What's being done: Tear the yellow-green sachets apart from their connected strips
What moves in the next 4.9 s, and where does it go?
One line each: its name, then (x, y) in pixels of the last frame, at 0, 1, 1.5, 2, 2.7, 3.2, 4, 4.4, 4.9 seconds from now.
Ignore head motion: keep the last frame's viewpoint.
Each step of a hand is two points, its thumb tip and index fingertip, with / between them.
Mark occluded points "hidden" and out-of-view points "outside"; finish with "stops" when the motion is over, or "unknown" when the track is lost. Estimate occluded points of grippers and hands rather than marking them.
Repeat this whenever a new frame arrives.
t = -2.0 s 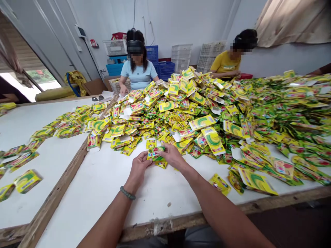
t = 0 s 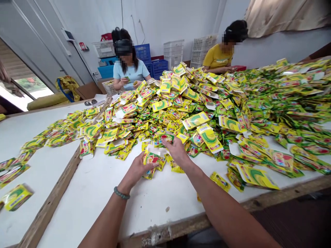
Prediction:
yellow-green sachet carton: (152, 162) (149, 170) (147, 174) (104, 174) (25, 174) stops
bunch of yellow and green sachets: (167, 138) (156, 153) hidden hidden hidden hidden hidden hidden hidden
bunch of yellow and green sachets: hidden hidden hidden (159, 163) (153, 153) (154, 146) (160, 147) (179, 132) (172, 137)
left hand: (158, 163)/(155, 154) (157, 166)/(156, 161) (157, 170)/(154, 166) unknown
right hand: (161, 141)/(159, 137) (155, 154)/(156, 153) (151, 162)/(147, 153) (161, 160)/(154, 153) (158, 155)/(157, 158) (158, 145)/(159, 146) (160, 152)/(162, 140) (175, 133)/(176, 130) (171, 141)/(169, 133)

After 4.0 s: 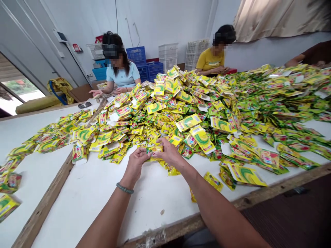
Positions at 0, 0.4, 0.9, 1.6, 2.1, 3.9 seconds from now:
yellow-green sachet carton: hidden hidden hidden (143, 164) (148, 171) (19, 213)
bunch of yellow and green sachets: (154, 149) (172, 134) (166, 139) (161, 139) (157, 155) hidden
left hand: (152, 154)/(147, 151) (160, 141)/(156, 139) unknown
right hand: (154, 154)/(156, 142) (168, 135)/(169, 132) (164, 143)/(163, 135) (156, 142)/(155, 139) (155, 157)/(153, 154) (170, 163)/(162, 156)

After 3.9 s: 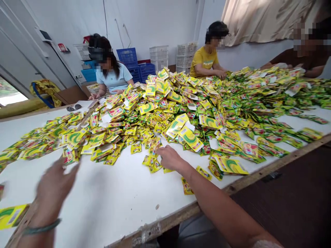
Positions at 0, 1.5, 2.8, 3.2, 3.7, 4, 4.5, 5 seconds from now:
yellow-green sachet carton: hidden hidden hidden (143, 160) (148, 157) (152, 164) stops
bunch of yellow and green sachets: (155, 148) (152, 157) (173, 141) (154, 157) (163, 146) (162, 149) (163, 150) (162, 152)
right hand: (164, 160)/(156, 154) (153, 154)/(156, 154) (173, 144)/(173, 142) (152, 159)/(150, 155) (161, 145)/(163, 142) (159, 148)/(161, 148) (160, 150)/(168, 152) (159, 153)/(165, 154)

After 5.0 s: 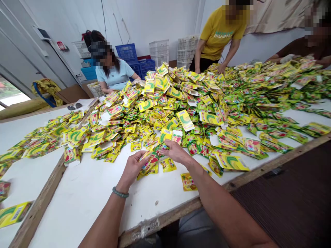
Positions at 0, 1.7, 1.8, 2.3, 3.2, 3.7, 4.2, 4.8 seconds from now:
yellow-green sachet carton: (149, 163) (29, 200) stops
bunch of yellow and green sachets: hidden hidden hidden (202, 141) (177, 150) (154, 157) (153, 158) (178, 137)
left hand: (150, 157)/(151, 154) (94, 165)/(88, 166) (118, 161)/(114, 162) (183, 178)/(182, 170) (166, 161)/(166, 159) (156, 158)/(155, 155) (160, 159)/(154, 153) (161, 137)/(157, 128)
right hand: (158, 150)/(164, 151) (163, 166)/(163, 159) (161, 158)/(161, 152) (197, 142)/(197, 140) (171, 148)/(172, 148) (159, 150)/(159, 148) (155, 155)/(154, 151) (173, 135)/(175, 134)

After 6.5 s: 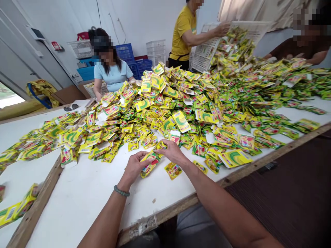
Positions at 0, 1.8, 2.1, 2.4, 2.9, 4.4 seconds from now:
yellow-green sachet carton: (150, 164) (26, 196) stops
yellow-green sachet carton: (174, 138) (154, 156) (149, 158) (153, 151) (143, 163) (143, 165)
small green sachet: hidden hidden hidden (167, 139) (167, 144) (154, 154)
left hand: (154, 159)/(152, 156) (97, 161)/(93, 165) (155, 157)/(143, 157) (154, 154)/(148, 150) (144, 160)/(143, 155) (144, 161)/(144, 157)
right hand: (155, 149)/(157, 148) (152, 157)/(154, 146) (182, 146)/(177, 140) (173, 141)/(168, 136) (169, 138)/(168, 139) (169, 165)/(177, 168)

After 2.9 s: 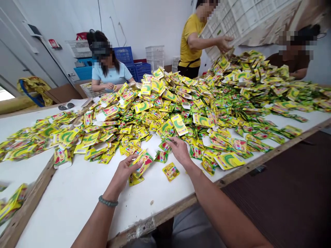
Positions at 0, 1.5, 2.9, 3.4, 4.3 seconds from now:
yellow-green sachet carton: (142, 164) (142, 166) (138, 168) (31, 172) (31, 172)
small green sachet: (165, 145) (153, 155) hidden hidden hidden
bunch of yellow and green sachets: hidden hidden hidden (162, 157) (154, 154)
left hand: (143, 161)/(142, 156) (143, 162)/(143, 158) (142, 160)/(140, 156) (114, 153)/(106, 155) (123, 157)/(118, 158)
right hand: (168, 140)/(167, 141) (168, 166)/(175, 169) (144, 156)/(144, 151) (165, 145)/(169, 140) (147, 155)/(147, 154)

